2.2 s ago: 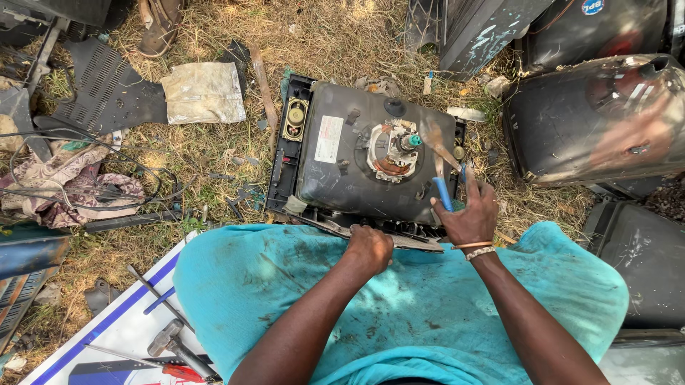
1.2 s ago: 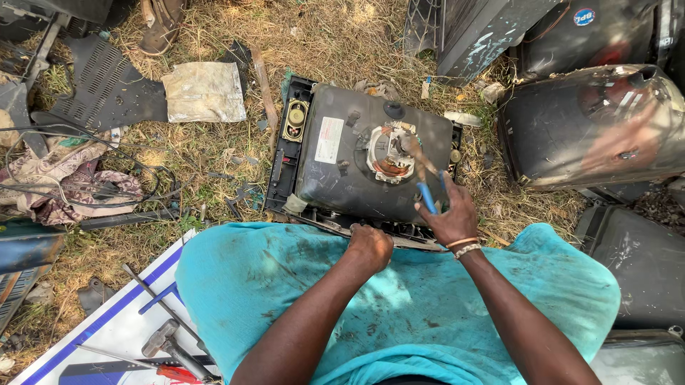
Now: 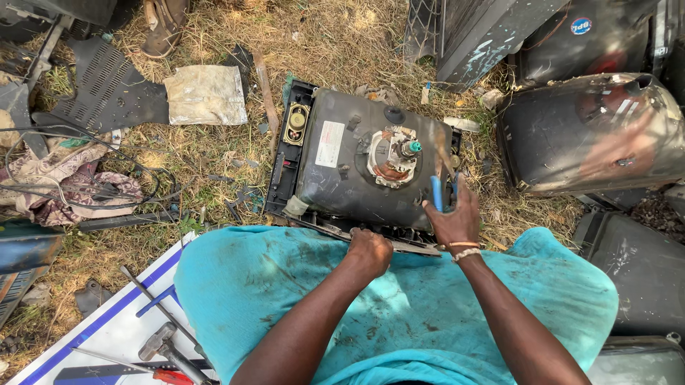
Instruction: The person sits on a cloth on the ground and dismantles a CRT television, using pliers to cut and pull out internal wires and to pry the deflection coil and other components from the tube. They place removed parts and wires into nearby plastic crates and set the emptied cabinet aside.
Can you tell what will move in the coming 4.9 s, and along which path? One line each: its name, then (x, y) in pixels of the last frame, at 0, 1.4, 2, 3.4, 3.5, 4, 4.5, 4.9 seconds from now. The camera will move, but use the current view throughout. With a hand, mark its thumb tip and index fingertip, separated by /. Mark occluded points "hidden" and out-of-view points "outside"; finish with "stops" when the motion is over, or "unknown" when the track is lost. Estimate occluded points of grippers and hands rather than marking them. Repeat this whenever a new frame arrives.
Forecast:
blue-handled pliers: (444, 171) (442, 161) (422, 171) (446, 167) (438, 173) (435, 177) (436, 174) (430, 173)
left hand: (386, 265)/(379, 252) (382, 251)/(379, 245) (380, 253)/(379, 246) (377, 255)/(374, 248) (377, 250)/(374, 246) (379, 250)/(378, 240) (376, 251)/(376, 243) (373, 255)/(372, 246)
right hand: (424, 207)/(463, 174) (434, 195)/(468, 157) (426, 209)/(442, 173) (439, 205)/(459, 181) (433, 199)/(453, 170) (432, 202)/(431, 200) (429, 207)/(439, 189) (423, 201)/(440, 183)

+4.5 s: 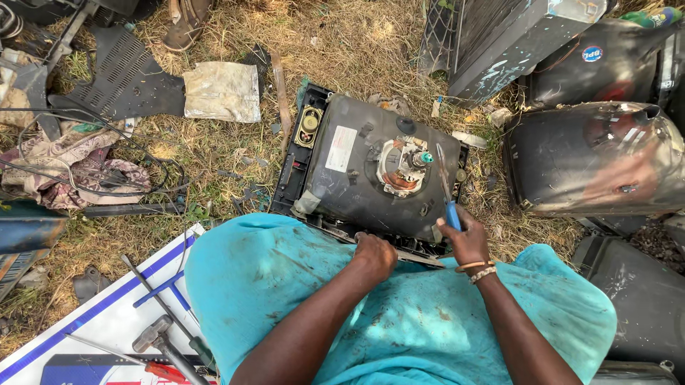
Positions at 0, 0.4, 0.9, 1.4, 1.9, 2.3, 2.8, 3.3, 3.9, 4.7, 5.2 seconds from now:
blue-handled pliers: (447, 190) (440, 189) (429, 227) (413, 210) (246, 94) (145, 196) (158, 222) (183, 231) stops
perforated plastic cabinet panel: (398, 255) (397, 254) (396, 252) (372, 239) (372, 239) (367, 233) (372, 242) (381, 254) (386, 247) (395, 236) (386, 226)
left hand: (383, 263)/(382, 254) (379, 266)/(379, 257) (383, 267)/(382, 253) (440, 230)/(423, 218) (265, 113)/(270, 92) (152, 200)/(138, 213) (158, 181)/(150, 174) (356, 270)/(356, 249) (347, 251)/(345, 250) (362, 147)/(355, 115) (170, 276)/(170, 283)
right hand: (439, 223)/(450, 206) (434, 216)/(451, 199) (425, 251)/(448, 231) (415, 243)/(444, 209) (390, 264)/(408, 228) (397, 261)/(396, 246) (392, 263)/(392, 253) (408, 268)/(401, 265) (408, 268)/(403, 266) (427, 262)/(417, 239) (418, 253)/(412, 234)

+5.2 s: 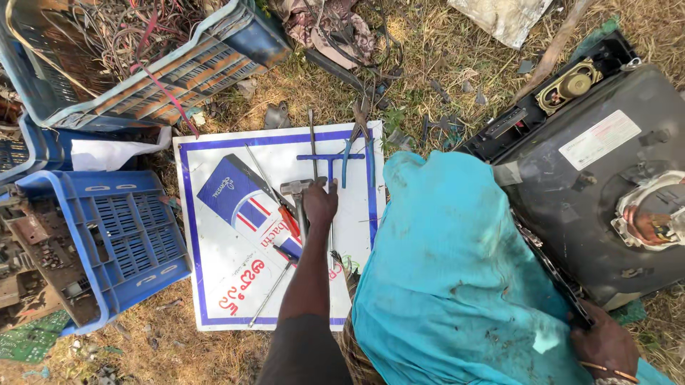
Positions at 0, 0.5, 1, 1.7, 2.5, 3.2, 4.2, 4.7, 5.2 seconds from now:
blue-handled pliers: (359, 132) (345, 116) outside (671, 287) (666, 286) (628, 283) outside outside (674, 296)
perforated plastic cabinet panel: (557, 273) (556, 285) outside (562, 313) (548, 304) (547, 302) (556, 302) stops
left hand: (337, 175)/(331, 177) (346, 137)/(337, 146) outside/(684, 355) (563, 308)/(555, 288) (537, 301)/(531, 283) (535, 304)/(531, 282) outside outside outside
right hand: (572, 326)/(579, 301) (574, 319)/(598, 298) outside (630, 312)/outside (617, 317)/outside (608, 329)/(681, 314) (680, 380)/outside (663, 348)/outside (645, 329)/outside

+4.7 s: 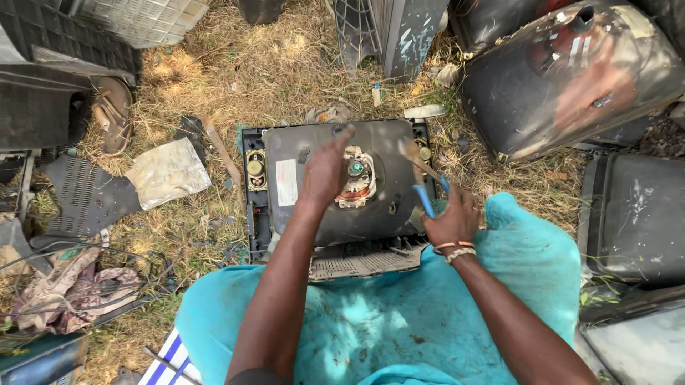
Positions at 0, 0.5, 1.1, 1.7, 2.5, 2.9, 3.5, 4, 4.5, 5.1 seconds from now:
blue-handled pliers: (424, 179) (401, 186) (390, 197) (370, 212) (407, 182) (414, 177) (408, 182) (377, 203) (378, 210) (441, 176)
left hand: (346, 160)/(350, 133) (294, 143)/(291, 127) (245, 171)/(237, 154) (236, 170)/(226, 153) (253, 167)/(244, 152) (259, 162)/(251, 147) (269, 164)/(267, 151) (277, 154)/(270, 139) (326, 166)/(331, 150) (364, 169)/(360, 159)
right hand: (424, 217)/(453, 180) (408, 219)/(425, 178) (412, 230)/(413, 189) (396, 243)/(386, 201) (413, 215)/(430, 176) (415, 220)/(425, 181) (411, 219)/(423, 181) (405, 236)/(395, 197) (408, 243)/(401, 200) (429, 217)/(456, 180)

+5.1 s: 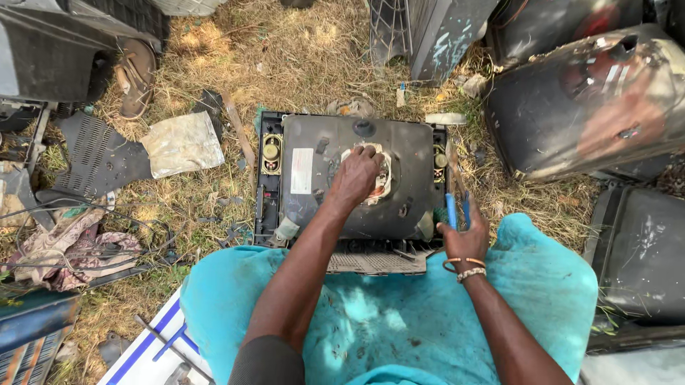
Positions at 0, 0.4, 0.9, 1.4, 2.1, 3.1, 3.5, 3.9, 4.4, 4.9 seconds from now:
blue-handled pliers: (455, 186) (449, 173) (413, 182) (428, 183) (381, 233) (413, 187) (439, 175) (442, 173) (441, 169) (409, 184)
left hand: (379, 169)/(376, 158) (380, 171)/(378, 161) (328, 108)/(313, 93) (289, 108)/(278, 100) (269, 103)/(259, 99) (348, 143)/(350, 134) (375, 172)/(381, 162) (380, 172)/(371, 171) (371, 165)/(373, 166) (320, 95)/(309, 83)
right hand: (437, 225)/(469, 193) (438, 216)/(469, 182) (418, 225)/(435, 182) (422, 227)/(435, 186) (405, 246)/(395, 207) (421, 229)/(432, 185) (434, 217)/(455, 176) (432, 218)/(459, 178) (430, 211)/(459, 176) (405, 219)/(428, 179)

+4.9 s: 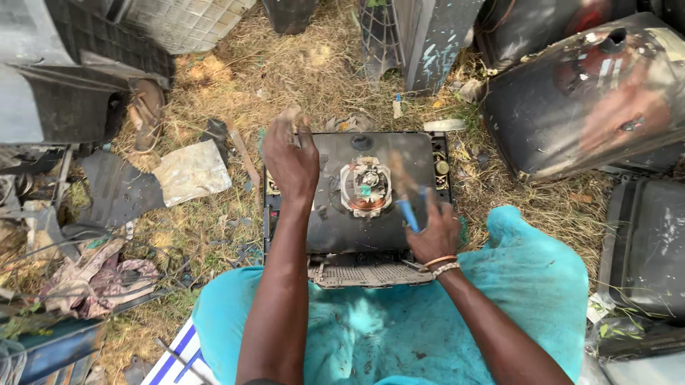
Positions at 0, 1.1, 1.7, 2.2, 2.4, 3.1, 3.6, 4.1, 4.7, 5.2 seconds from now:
blue-handled pliers: (407, 195) (396, 208) (439, 186) (403, 199) (429, 191) (424, 205) (411, 201) (401, 200) (393, 204) (391, 212)
green tube neck cap: (365, 191) (365, 191) (361, 192) (363, 184) (364, 181) (364, 175) (363, 171) (363, 169) hidden hidden
left hand: (307, 118)/(296, 108) (285, 136)/(282, 131) (372, 196)/(372, 165) (363, 187)/(357, 185) (364, 185)/(355, 182) (359, 189)/(365, 176) (370, 178)/(364, 167) (367, 177)/(367, 166) (356, 156)/(349, 150) (352, 154)/(346, 152)
right hand: (406, 229)/(426, 188) (416, 243)/(423, 204) (429, 228)/(456, 191) (426, 236)/(434, 191) (426, 230)/(445, 189) (415, 245)/(410, 229) (434, 237)/(439, 197) (430, 232)/(425, 192) (399, 236)/(409, 207) (392, 237)/(389, 237)

